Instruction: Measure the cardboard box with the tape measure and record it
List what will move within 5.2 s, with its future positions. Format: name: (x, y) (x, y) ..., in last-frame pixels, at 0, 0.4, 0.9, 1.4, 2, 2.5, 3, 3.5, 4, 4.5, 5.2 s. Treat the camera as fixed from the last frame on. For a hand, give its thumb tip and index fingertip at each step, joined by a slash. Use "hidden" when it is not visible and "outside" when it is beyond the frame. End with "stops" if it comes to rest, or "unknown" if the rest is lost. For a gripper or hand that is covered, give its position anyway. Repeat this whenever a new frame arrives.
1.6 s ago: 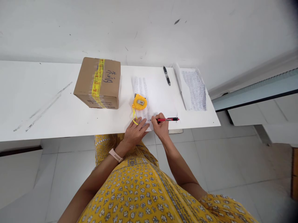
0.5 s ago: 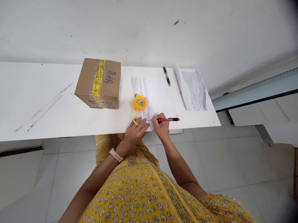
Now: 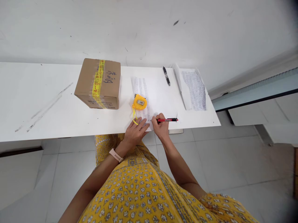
cardboard box with yellow tape: (99, 84) (99, 84) (99, 84) (99, 84) (99, 84) (99, 84) (99, 84) (99, 84) (96, 91) (99, 111) (88, 99)
yellow tape measure: (140, 103) (140, 103) (137, 103) (130, 127) (110, 145) (92, 148) (81, 149) (80, 145) (63, 122) (46, 150) (96, 174)
red and black pen: (165, 120) (180, 121) (170, 129) stops
left hand: (148, 131)/(149, 125) (147, 131)/(149, 126) (136, 132)/(138, 126) (131, 138)/(123, 125) (97, 156)/(109, 131) (84, 159)/(100, 129) (68, 147)/(88, 134) (63, 148)/(85, 134) (61, 121)/(68, 109) (30, 150)/(54, 125) (96, 170)/(104, 143)
right hand: (153, 116)/(157, 122) (160, 112)/(160, 115) (137, 108)/(136, 97) (123, 132)/(127, 114) (121, 132)/(118, 133) (99, 52)/(106, 59) (99, 71)/(96, 74) (90, 56)/(95, 66) (113, 87)/(111, 72) (105, 94)/(105, 87) (104, 66)/(91, 48)

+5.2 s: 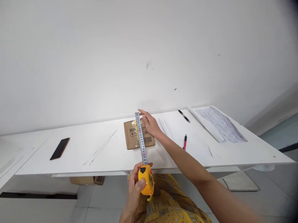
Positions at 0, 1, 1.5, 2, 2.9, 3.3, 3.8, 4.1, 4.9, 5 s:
cardboard box with yellow tape: (139, 134) (139, 134) (137, 137) (131, 134) stops
yellow tape measure: (146, 180) (152, 184) (133, 190) (157, 196) (182, 126) (176, 132) stops
red and black pen: (185, 143) (185, 143) (185, 143) (185, 143) (185, 143) (206, 134) (210, 138) (199, 140) (190, 140) (190, 140)
left hand: (145, 179)/(146, 165) (154, 186)/(151, 169) (131, 198)/(128, 171) (154, 211)/(151, 182) (182, 129)/(185, 123) (178, 146)/(179, 134) (184, 168)/(186, 161) (184, 164)/(186, 161) stops
right hand: (144, 117)/(138, 110) (144, 118)/(136, 119) (141, 126)/(136, 123) (179, 128)/(167, 127) (193, 134)/(193, 135) (191, 141)/(188, 135) (202, 148)/(199, 152) (188, 148)/(187, 150) (185, 150)/(192, 156) (185, 150)/(191, 155)

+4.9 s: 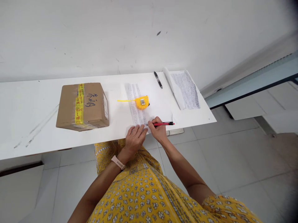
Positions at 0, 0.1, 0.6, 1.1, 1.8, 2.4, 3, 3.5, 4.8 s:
red and black pen: (161, 124) (160, 124) (159, 125) (160, 125) (161, 125) (160, 124) (160, 124) (162, 124) (168, 122)
right hand: (148, 121)/(153, 126) (148, 121)/(153, 126) (148, 122)/(153, 127) (149, 122)/(153, 126) (149, 122)/(154, 126) (148, 121)/(154, 126) (149, 121)/(154, 126) (150, 121)/(155, 126) (155, 117)/(157, 121)

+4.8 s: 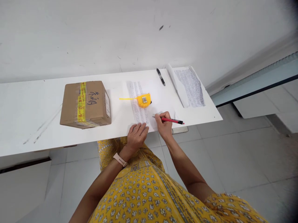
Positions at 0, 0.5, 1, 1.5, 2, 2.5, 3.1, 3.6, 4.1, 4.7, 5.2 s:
cardboard box with yellow tape: (86, 105) (86, 105) (86, 105) (86, 105) (86, 105) (86, 105) (86, 105) (86, 105) (94, 123) (86, 129) (86, 129)
yellow tape measure: (144, 100) (144, 100) (128, 127) (100, 158) (78, 168) (77, 156) (87, 163) (55, 158) (51, 169) (28, 189) (6, 189)
red and black pen: (169, 120) (154, 117) stops
left hand: (146, 131)/(149, 128) (144, 133)/(148, 128) (132, 142)/(118, 123) (91, 170)/(99, 139) (88, 171)/(88, 151) (57, 166)/(83, 152) (72, 168)/(91, 153) (55, 158)/(56, 145) (46, 175)/(53, 148) (24, 194)/(61, 157) (1, 191)/(46, 160)
right hand: (157, 115)/(158, 118) (147, 105)/(146, 94) (129, 134)/(119, 122) (104, 143)/(100, 139) (65, 133)/(87, 127) (67, 84)/(80, 86) (69, 89)/(84, 92) (103, 110)/(100, 101) (101, 124)/(99, 109) (117, 107)/(108, 105) (105, 130)/(100, 114)

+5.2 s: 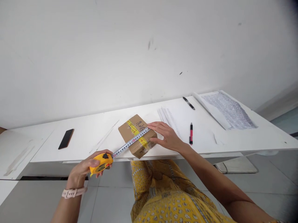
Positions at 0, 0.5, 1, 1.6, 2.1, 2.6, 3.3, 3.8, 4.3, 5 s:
cardboard box with yellow tape: (138, 136) (138, 136) (140, 137) (137, 128) (136, 126) (136, 126) (134, 132) (133, 128) stops
yellow tape measure: (101, 163) (104, 162) (119, 166) (138, 167) (142, 168) (146, 166) (133, 177) (168, 181) (176, 118) (175, 125)
red and black pen: (191, 134) (191, 134) (191, 134) (191, 134) (191, 134) (191, 134) (191, 134) (191, 134) (191, 134) (204, 131)
left hand: (99, 164)/(113, 155) (101, 166)/(114, 155) (117, 168)/(123, 154) (139, 170)/(138, 153) (143, 169)/(143, 156) (149, 165)/(146, 155) (134, 186)/(130, 163) (171, 196)/(168, 163) (178, 129)/(170, 113) (178, 143)/(181, 133)
right hand: (150, 138)/(146, 127) (152, 141)/(149, 129) (149, 146)/(146, 133) (140, 104)/(142, 114) (137, 108)/(131, 107) (133, 113)/(131, 113) (136, 136)/(131, 134) (194, 134)/(187, 140) (202, 127)/(203, 133) (204, 130)/(197, 126)

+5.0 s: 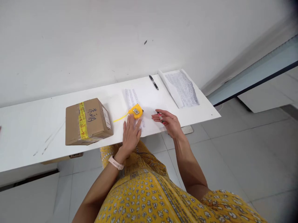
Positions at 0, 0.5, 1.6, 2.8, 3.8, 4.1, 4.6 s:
red and black pen: (159, 116) (159, 125) stops
left hand: (139, 129)/(141, 120) (145, 138)/(146, 133) stops
right hand: (159, 116)/(154, 112) (151, 123)/(147, 123) (146, 125)/(151, 129) stops

